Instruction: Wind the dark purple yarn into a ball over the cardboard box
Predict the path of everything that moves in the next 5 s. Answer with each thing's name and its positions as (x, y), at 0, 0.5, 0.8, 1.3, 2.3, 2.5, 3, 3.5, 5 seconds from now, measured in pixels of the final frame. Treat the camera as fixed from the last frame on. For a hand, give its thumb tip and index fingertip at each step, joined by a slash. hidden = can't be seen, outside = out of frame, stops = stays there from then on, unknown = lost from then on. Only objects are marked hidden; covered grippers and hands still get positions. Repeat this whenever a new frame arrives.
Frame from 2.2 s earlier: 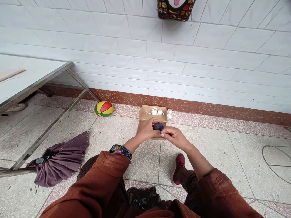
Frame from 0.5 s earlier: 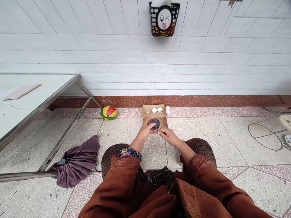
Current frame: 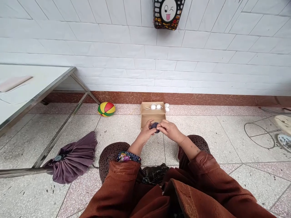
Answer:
large dark purple yarn ball: (155, 127) (154, 128) (154, 135) (151, 132) (147, 133) (148, 127) (153, 110) (147, 104) (158, 104)
left hand: (158, 129)/(156, 120) (154, 129)/(155, 121) (156, 137)/(156, 131) (151, 133)/(151, 125) (146, 133)/(145, 126) (150, 128)/(146, 121) (153, 112)/(152, 103) (149, 103)/(148, 101) (158, 105)/(159, 96)
right hand: (157, 128)/(157, 129) (158, 132)/(159, 135) (156, 142)/(156, 143) (156, 132)/(156, 135) (154, 141)/(153, 143) (153, 134)/(150, 135) (153, 102)/(153, 106) (151, 106)/(151, 110) (160, 97)/(160, 100)

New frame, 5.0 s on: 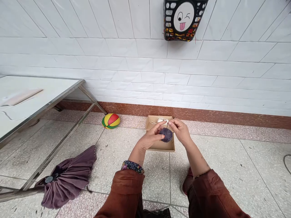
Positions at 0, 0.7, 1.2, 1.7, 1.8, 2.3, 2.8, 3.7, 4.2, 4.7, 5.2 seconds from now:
large dark purple yarn ball: (166, 135) (155, 129) (157, 128) (160, 134) (162, 136) (157, 128) (162, 136) (161, 134) (157, 128) (166, 138) (156, 128)
left hand: (165, 137)/(167, 122) (159, 132)/(157, 125) (155, 128)/(158, 122) (162, 134)/(161, 124) (163, 138)/(163, 125) (157, 129)/(158, 124) (164, 140)/(165, 127) (163, 140)/(163, 124) (158, 130)/(158, 122) (166, 143)/(167, 126) (159, 131)/(157, 122)
right hand: (169, 123)/(168, 126) (159, 137)/(156, 139) (164, 131)/(162, 134) (164, 132)/(162, 133) (166, 129)/(164, 131) (162, 136)/(161, 138) (166, 132)/(164, 135) (164, 133)/(163, 135) (164, 135)/(162, 136) (168, 129)/(167, 132) (161, 141)/(161, 143)

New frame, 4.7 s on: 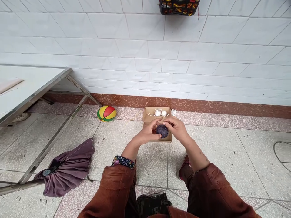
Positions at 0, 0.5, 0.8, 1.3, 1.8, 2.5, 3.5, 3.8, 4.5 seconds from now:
large dark purple yarn ball: (162, 131) (152, 120) (161, 130) (151, 118) (161, 131) (141, 113) (153, 119) (155, 122) (158, 128)
left hand: (162, 137)/(164, 119) (155, 124)/(153, 115) (162, 136)/(164, 121) (150, 121)/(151, 112) (163, 137)/(166, 122) (141, 116)/(140, 106) (152, 123)/(154, 111) (158, 126)/(156, 114) (155, 133)/(162, 120)
right hand: (164, 122)/(163, 124) (157, 134)/(157, 136) (164, 124)/(163, 126) (161, 127)/(159, 129) (165, 125)/(164, 127) (158, 133)/(158, 136) (162, 127)/(160, 130) (162, 130)/(160, 133) (167, 122)/(165, 125)

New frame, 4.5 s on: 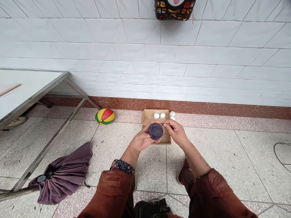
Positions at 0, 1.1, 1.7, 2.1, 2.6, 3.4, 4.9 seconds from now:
large dark purple yarn ball: (156, 131) (164, 136) (153, 124) (163, 135) (152, 125) (154, 126) (160, 130)
left hand: (152, 136)/(159, 123) (164, 143)/(165, 122) (156, 128)/(153, 120) (163, 141)/(164, 122) (156, 128)/(153, 120) (158, 128)/(156, 120) (162, 133)/(163, 122)
right hand: (164, 125)/(163, 128) (164, 125)/(163, 128) (157, 137)/(158, 140) (164, 124)/(164, 127) (159, 134)/(160, 136) (162, 130)/(162, 134) (166, 129)/(166, 131)

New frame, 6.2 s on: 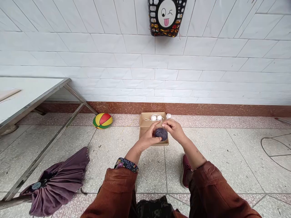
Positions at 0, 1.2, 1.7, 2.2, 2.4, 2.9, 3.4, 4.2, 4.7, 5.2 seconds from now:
large dark purple yarn ball: (161, 134) (158, 124) (161, 128) (154, 123) (160, 130) (153, 122) (159, 127) (155, 124) (158, 130) (150, 121)
left hand: (163, 139)/(162, 122) (158, 129)/(159, 117) (161, 130)/(164, 118) (158, 126)/(155, 116) (162, 133)/(160, 117) (156, 124)/(151, 115) (158, 129)/(159, 116) (155, 127)/(154, 115) (158, 132)/(159, 119) (151, 121)/(150, 117)
right hand: (162, 124)/(162, 128) (161, 118)/(161, 121) (164, 120)/(164, 123) (159, 127)/(158, 130) (163, 121)/(164, 124) (155, 134)/(155, 137) (162, 123)/(163, 127) (158, 125)/(158, 128) (161, 121)/(161, 125) (153, 134)/(153, 137)

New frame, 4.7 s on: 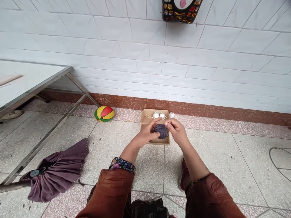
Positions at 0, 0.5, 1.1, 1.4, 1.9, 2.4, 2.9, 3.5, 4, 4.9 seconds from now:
large dark purple yarn ball: (161, 131) (153, 121) (157, 124) (154, 124) (160, 127) (166, 134) (158, 122) (153, 119) (166, 132) (157, 121)
left hand: (161, 135)/(163, 119) (153, 121)/(153, 116) (154, 123)/(157, 116) (157, 124)/(155, 120) (159, 126)/(162, 120) (162, 131)/(168, 120) (156, 122)/(157, 118) (153, 120)/(151, 118) (166, 134)/(166, 123) (159, 125)/(156, 115)
right hand: (165, 123)/(164, 126) (155, 136)/(155, 139) (162, 127)/(160, 129) (156, 135)/(155, 137) (163, 127)/(162, 128) (167, 122)/(166, 125) (165, 126)/(164, 128) (164, 131)/(162, 133) (172, 123)/(170, 125) (162, 133)/(162, 137)

